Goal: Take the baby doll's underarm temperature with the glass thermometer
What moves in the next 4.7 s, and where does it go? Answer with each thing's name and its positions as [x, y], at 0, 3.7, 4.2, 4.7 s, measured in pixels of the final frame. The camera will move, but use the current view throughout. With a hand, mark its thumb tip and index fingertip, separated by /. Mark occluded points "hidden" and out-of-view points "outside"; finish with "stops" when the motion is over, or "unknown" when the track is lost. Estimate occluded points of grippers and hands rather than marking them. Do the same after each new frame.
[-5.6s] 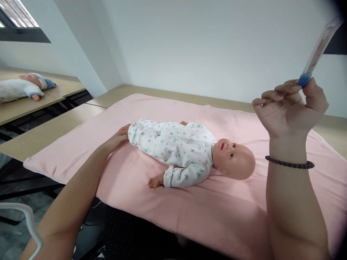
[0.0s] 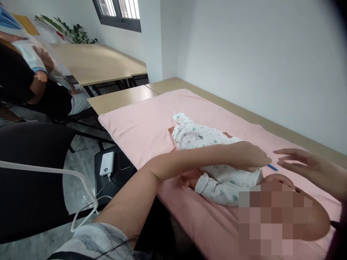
left hand: [254, 162]/[256, 165] [240, 155]/[242, 160] [239, 157]/[237, 159] [241, 158]/[241, 159]

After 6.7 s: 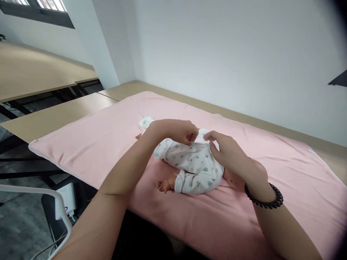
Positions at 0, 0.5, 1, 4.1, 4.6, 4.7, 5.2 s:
left hand: [189, 145]/[190, 144] [186, 137]/[185, 139] [183, 140]/[185, 141] [180, 153]/[185, 150] [189, 150]/[183, 147] [189, 146]/[182, 145] [183, 135]/[181, 139]
right hand: [211, 143]/[204, 140] [195, 142]/[188, 140] [194, 145]/[192, 143] [216, 161]/[214, 157] [225, 158]/[224, 159] [226, 156]/[226, 159] [233, 141]/[227, 142]

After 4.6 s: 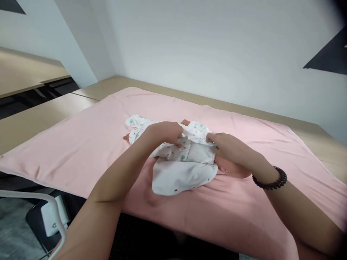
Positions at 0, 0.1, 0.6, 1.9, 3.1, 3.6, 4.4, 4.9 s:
glass thermometer with blue end: hidden hidden hidden [221, 132] [215, 121] [206, 130] [204, 132] [204, 132]
white patterned baby onesie: [179, 153] [179, 152] [177, 148] [179, 145] [176, 149] [176, 149] [176, 149] [176, 146]
left hand: [180, 146]/[174, 143] [180, 141]/[173, 142] [173, 130]/[171, 135] [175, 120]/[179, 119] [199, 139]/[200, 138] [198, 141]/[198, 140] [178, 117]/[176, 116] [175, 121]/[177, 110]
right hand: [216, 148]/[215, 150] [217, 147]/[217, 149] [223, 132]/[217, 133] [225, 134]/[228, 133] [229, 123]/[232, 123] [217, 133]/[221, 133] [208, 124]/[211, 128] [208, 127]/[212, 126]

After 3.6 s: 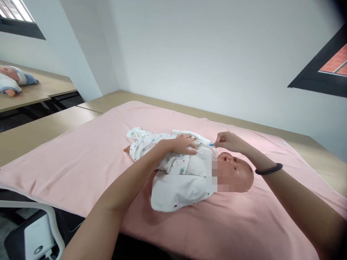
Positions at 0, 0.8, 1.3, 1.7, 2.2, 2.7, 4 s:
white patterned baby onesie: [175, 163] [175, 163] [176, 159] [177, 159] [180, 158] [175, 157] [181, 161]
left hand: [197, 154]/[197, 153] [177, 130]/[176, 129] [175, 134]/[177, 123] [174, 137]/[181, 130] [166, 175]/[167, 175] [190, 205]/[189, 200] [188, 136]/[189, 132]
right hand: [215, 146]/[219, 146] [206, 137]/[210, 141] [207, 141]/[211, 140] [213, 147]/[213, 146] [207, 182]/[209, 180] [206, 190]/[201, 190] [222, 131]/[221, 130]

